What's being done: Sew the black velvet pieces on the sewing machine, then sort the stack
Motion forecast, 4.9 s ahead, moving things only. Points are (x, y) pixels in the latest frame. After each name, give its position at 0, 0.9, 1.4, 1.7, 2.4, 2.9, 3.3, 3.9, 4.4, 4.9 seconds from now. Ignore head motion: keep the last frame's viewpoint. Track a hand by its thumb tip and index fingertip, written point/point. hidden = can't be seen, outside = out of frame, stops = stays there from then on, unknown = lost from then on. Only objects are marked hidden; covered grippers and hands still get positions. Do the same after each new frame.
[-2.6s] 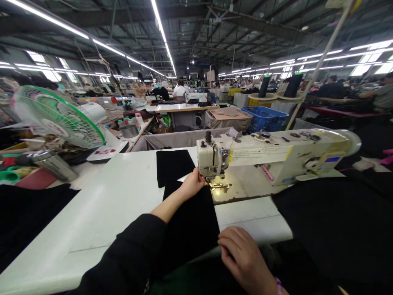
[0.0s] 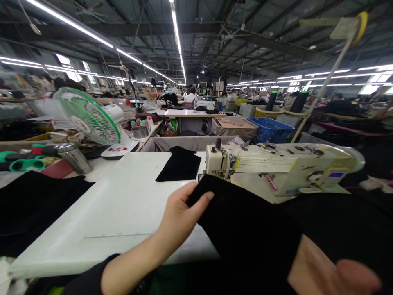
black velvet piece: (249, 234) (207, 242) (205, 220) (204, 223) (209, 244) (208, 242) (209, 243) (219, 240) (199, 233) (199, 235)
right hand: (261, 245)/(250, 219) (264, 291)/(249, 282) (223, 200)/(226, 203) (225, 202)/(227, 204) (249, 215)/(248, 211) (250, 218)/(250, 211) (246, 213)/(247, 211) (244, 209)/(244, 211) (230, 247)/(232, 240) (232, 262)/(221, 261)

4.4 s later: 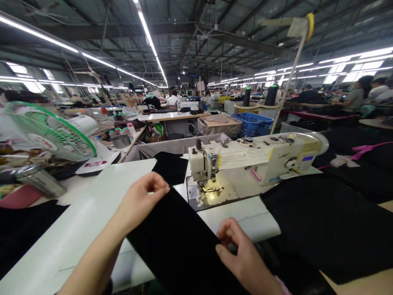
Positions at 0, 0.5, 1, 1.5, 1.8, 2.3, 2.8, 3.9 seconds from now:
black velvet piece: (175, 244) (185, 243) (185, 230) (184, 230) (180, 216) (179, 193) (174, 180) (162, 168)
black velvet piece: (325, 220) (325, 220) (325, 220) (325, 220) (325, 220) (325, 220) (325, 220) (322, 211)
left hand: (173, 193)/(165, 192) (196, 199)/(196, 198) (197, 190)/(196, 187) (200, 202)/(199, 197) (201, 251)/(214, 239) (199, 212)/(205, 211) (194, 196)/(202, 192) (209, 218)/(213, 200)
right hand: (219, 248)/(220, 240) (223, 262)/(212, 263) (222, 246)/(212, 247) (222, 248)/(210, 247) (218, 240)/(207, 238) (208, 208)/(205, 211) (221, 206)/(215, 204) (305, 210)/(304, 212)

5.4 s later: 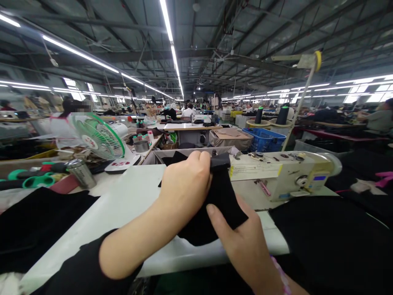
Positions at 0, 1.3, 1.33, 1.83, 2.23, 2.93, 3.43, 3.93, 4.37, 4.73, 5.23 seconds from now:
black velvet piece: (212, 205) (202, 237) (202, 237) (199, 231) (199, 235) (202, 232) (200, 231) (204, 226) (208, 224) (199, 213) (200, 233)
left hand: (204, 170)/(204, 166) (170, 272)/(182, 254) (170, 272)/(182, 254) (177, 214)/(179, 213) (183, 216)/(183, 207) (178, 208)/(178, 209) (176, 207)/(175, 212) (173, 209)/(164, 210) (172, 209)/(162, 213) (176, 188)/(169, 189) (208, 203)/(206, 202)
right hand: (207, 208)/(207, 188) (245, 259)/(242, 262) (242, 252)/(240, 257) (218, 211)/(219, 214) (222, 211)/(223, 212) (239, 215)/(241, 212) (239, 215)/(242, 214) (235, 210)/(236, 212) (234, 208)/(237, 212) (228, 227)/(231, 223) (234, 261)/(224, 259)

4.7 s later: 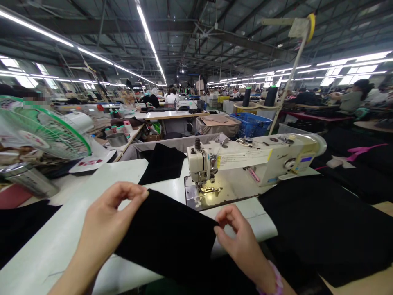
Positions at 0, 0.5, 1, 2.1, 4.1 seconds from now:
black velvet piece: (171, 236) (182, 247) (183, 233) (177, 199) (162, 172)
black velvet piece: (324, 221) (324, 221) (324, 221) (324, 221) (248, 228)
left hand: (149, 193)/(139, 195) (195, 198)/(193, 198) (197, 190)/(194, 188) (199, 221)/(206, 220) (222, 210)/(223, 206)
right hand: (216, 228)/(219, 224) (225, 261)/(214, 262) (221, 248)/(213, 252) (209, 216)/(203, 218) (241, 215)/(231, 204)

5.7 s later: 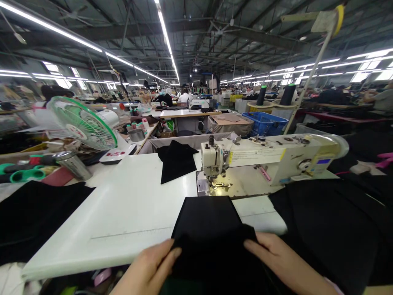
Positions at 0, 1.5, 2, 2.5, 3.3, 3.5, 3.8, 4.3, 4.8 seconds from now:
black velvet piece: (210, 239) (209, 230) (209, 230) (205, 231) (205, 229) (200, 229) (184, 226) (194, 226) (194, 215)
right hand: (244, 241)/(245, 256) (241, 206)/(239, 201) (242, 207)/(243, 203) unknown

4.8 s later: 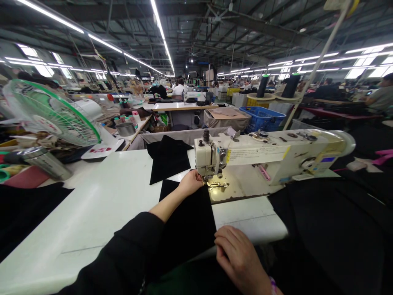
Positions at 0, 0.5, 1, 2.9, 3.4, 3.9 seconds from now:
black velvet piece: (186, 223) (182, 211) (181, 188) (155, 169) stops
black velvet piece: (332, 225) (332, 225) (332, 225) (214, 237) (208, 238) (203, 239)
left hand: (202, 183)/(201, 181) (204, 250)/(216, 238) (202, 211)/(209, 209) (193, 218)/(191, 209) unknown
right hand: (224, 244)/(213, 247) (222, 241)/(211, 240) (216, 211)/(209, 210) (240, 229)/(225, 227) unknown

